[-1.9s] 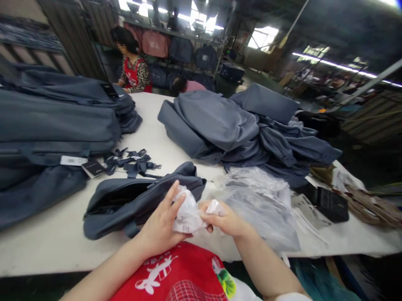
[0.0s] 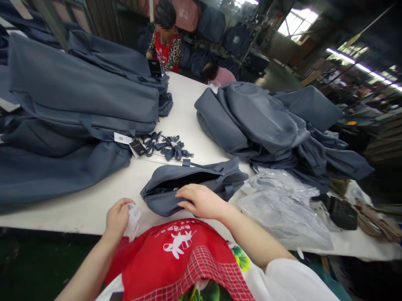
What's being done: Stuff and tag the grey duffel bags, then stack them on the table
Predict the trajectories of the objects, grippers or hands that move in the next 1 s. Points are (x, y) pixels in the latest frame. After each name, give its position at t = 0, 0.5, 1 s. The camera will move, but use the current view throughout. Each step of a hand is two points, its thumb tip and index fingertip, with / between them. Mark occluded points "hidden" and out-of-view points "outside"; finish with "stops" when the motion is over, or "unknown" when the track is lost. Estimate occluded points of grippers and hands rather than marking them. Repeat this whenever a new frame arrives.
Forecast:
grey duffel bag: (192, 187) (202, 194) (202, 202)
crumpled white plastic pouch: (133, 222) (168, 240) hidden
left hand: (129, 208)/(134, 206) (170, 232)/(171, 237) (232, 183)/(225, 186)
right hand: (181, 202)/(176, 196) (249, 190)/(243, 179) (244, 190)/(239, 175)

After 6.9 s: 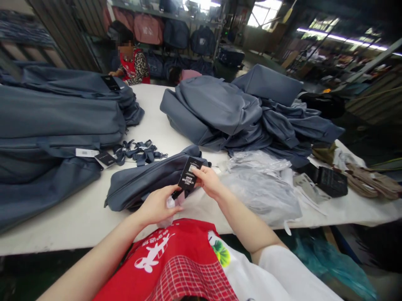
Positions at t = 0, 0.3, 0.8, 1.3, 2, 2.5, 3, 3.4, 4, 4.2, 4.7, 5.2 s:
crumpled white plastic pouch: (172, 203) (155, 219) (156, 214) (160, 210) (159, 214) (155, 221) (133, 227) (120, 239) (120, 242) (120, 244) (114, 247) (98, 255)
black and white hang tags: (188, 176) (181, 182) (174, 183) (167, 189) (169, 187) (165, 198) (156, 202) (148, 214) (148, 217) (147, 218) (144, 222) (134, 233)
left hand: (180, 207)/(181, 187) (169, 199)/(172, 198) (160, 192)/(160, 191) (156, 188)/(160, 187) (165, 187)/(167, 189) (166, 197)/(169, 198) (153, 203)/(161, 200) (145, 216)/(152, 214) (146, 217)/(151, 215) (147, 217)/(151, 216) (144, 221)/(151, 217) (132, 231)/(146, 225)
right hand: (192, 169)/(190, 173) (184, 164)/(184, 162) (182, 173)/(185, 171) (169, 195)/(172, 201) (171, 195)/(171, 194) (168, 187)/(168, 191) (166, 174)/(167, 182) (168, 178)/(168, 183) (168, 199)/(160, 199) (166, 205)/(157, 205) (160, 205)/(166, 202) (182, 192)/(187, 189)

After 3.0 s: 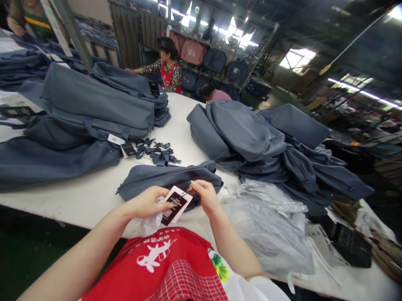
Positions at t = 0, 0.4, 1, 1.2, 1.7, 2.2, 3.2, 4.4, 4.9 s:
crumpled white plastic pouch: (151, 223) (136, 230) (135, 234) (135, 235) (132, 237) (121, 239) (132, 230) (132, 213) (150, 195)
black and white hang tags: (175, 206) (165, 215) (164, 217) (162, 218) (162, 222) (155, 229) (133, 227) (128, 217) hidden
left hand: (173, 205)/(179, 205) (162, 216)/(167, 215) (163, 217)/(165, 216) (163, 217)/(165, 217) (164, 220)/(167, 219) (154, 226)/(163, 225) (148, 208)/(152, 206) (136, 197)/(137, 200) (149, 184)/(151, 184)
right hand: (191, 182)/(189, 189) (191, 186)/(189, 190) (185, 206)/(178, 204) (182, 211)/(174, 208) (182, 210)/(186, 208) (208, 204)/(208, 202) (174, 177)/(175, 181) (171, 191)/(169, 193) (162, 182)/(158, 180)

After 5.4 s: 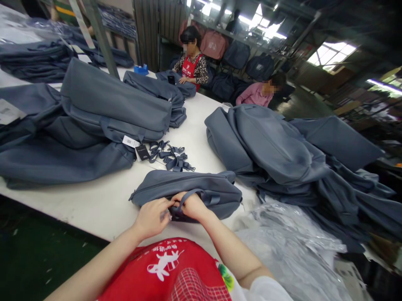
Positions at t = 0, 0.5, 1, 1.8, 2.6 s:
grey duffel bag: (187, 192) (186, 185) (184, 178) (182, 181) (180, 179)
crumpled white plastic pouch: (163, 213) (161, 207) (158, 190) (161, 186) (153, 194)
left hand: (167, 212)/(174, 205) (169, 188)/(173, 185) (171, 172)/(168, 178) (171, 172)/(169, 178) (169, 177)/(170, 183)
right hand: (175, 203)/(169, 202) (176, 184)/(175, 186) (189, 174)/(188, 181) (160, 214)/(161, 190) (183, 190)/(177, 187)

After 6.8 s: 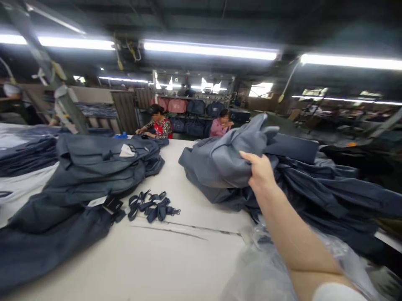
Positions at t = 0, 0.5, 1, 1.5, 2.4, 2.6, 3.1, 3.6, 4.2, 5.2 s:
grey duffel bag: (229, 159) (171, 249) (157, 283) (154, 269) (169, 273) (169, 270) (170, 267) (165, 269) (147, 279) (158, 278)
crumpled white plastic pouch: hidden outside outside outside hidden hidden hidden outside (96, 292) hidden
right hand: (238, 152)/(241, 147) (229, 252)/(223, 244) (229, 265)/(223, 260) (173, 261)/(175, 238) (192, 252)/(187, 246) (193, 250)/(188, 244) (192, 252)/(188, 251) (194, 246)/(193, 247) outside/(118, 280) (129, 265)/(132, 258)

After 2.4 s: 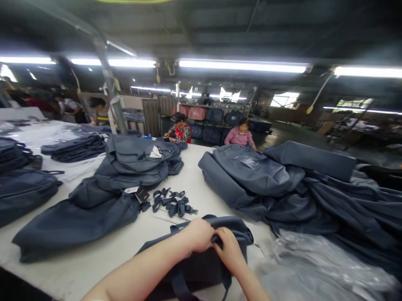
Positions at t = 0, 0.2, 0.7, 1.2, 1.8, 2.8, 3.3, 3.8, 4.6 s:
grey duffel bag: (198, 255) (197, 253) (198, 250) (194, 251) (188, 248) (187, 257) (181, 238) (175, 222) (177, 244)
crumpled white plastic pouch: hidden hidden hidden (132, 274) (148, 251) hidden hidden hidden hidden
folded grey shoulder strap: hidden hidden hidden hidden hidden hidden (151, 198) (148, 205) (144, 222)
left hand: (212, 245)/(207, 238) (210, 241)/(209, 235) (205, 243)/(207, 238) (152, 246)/(152, 244) (141, 254)/(143, 240) (161, 235)/(162, 236) (151, 209)/(151, 210) unknown
right hand: (217, 243)/(212, 236) (218, 241)/(213, 235) (217, 243)/(214, 241) (219, 238)/(218, 238) (171, 280)/(167, 243) (163, 242)/(165, 238) unknown

